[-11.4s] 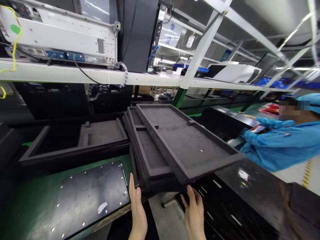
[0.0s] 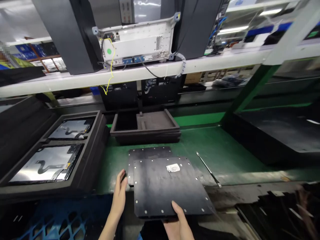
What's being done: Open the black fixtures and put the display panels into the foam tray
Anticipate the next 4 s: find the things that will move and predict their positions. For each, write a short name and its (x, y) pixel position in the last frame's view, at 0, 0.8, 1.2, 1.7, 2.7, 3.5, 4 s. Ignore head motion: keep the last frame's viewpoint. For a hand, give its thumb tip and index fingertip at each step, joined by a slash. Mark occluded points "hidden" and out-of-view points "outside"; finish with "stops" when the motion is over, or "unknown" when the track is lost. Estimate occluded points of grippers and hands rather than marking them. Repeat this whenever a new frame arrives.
metal pry tool: (208, 169) (208, 169) (208, 169) (208, 169) (183, 198) (180, 192) hidden
black fixture with large label: (169, 187) (156, 168) (153, 167) (150, 164) (156, 160) stops
left hand: (125, 177)/(125, 171) (123, 175)/(126, 168) (125, 176)/(125, 168) (133, 178)/(124, 167) (151, 160)/(146, 147) (163, 147)/(156, 143) (163, 147)/(156, 143)
right hand: (174, 200)/(170, 194) (156, 179)/(155, 180) (156, 175)/(155, 179) (170, 186)/(164, 185) (190, 213)/(185, 211) (184, 204)/(178, 203) unknown

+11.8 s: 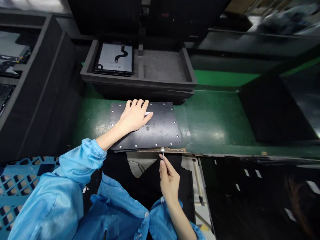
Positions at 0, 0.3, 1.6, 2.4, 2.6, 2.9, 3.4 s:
metal pry tool: (163, 155) (166, 154) hidden hidden (313, 87) (223, 28) hidden
black fixture with small label: (145, 125) (145, 125) (147, 123) (146, 133) stops
display panel with flex cable: hidden hidden hidden (235, 139) (220, 90) (185, 57) (162, 58)
left hand: (151, 114)/(148, 102) (153, 117)/(148, 102) (150, 129)/(159, 120) (147, 147)/(155, 134) (149, 149)/(154, 132) (151, 152)/(154, 132) (151, 152)/(154, 132)
right hand: (162, 162)/(159, 156) (170, 163)/(166, 154) unknown

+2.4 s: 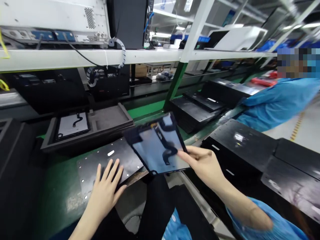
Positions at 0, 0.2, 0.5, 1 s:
metal pry tool: hidden (163, 113) (130, 97) hidden
display panel with flex cable: (159, 145) (141, 123) (121, 111) (106, 117)
right hand: (176, 152)/(177, 155) (146, 122)/(147, 125) (126, 106)/(127, 108) unknown

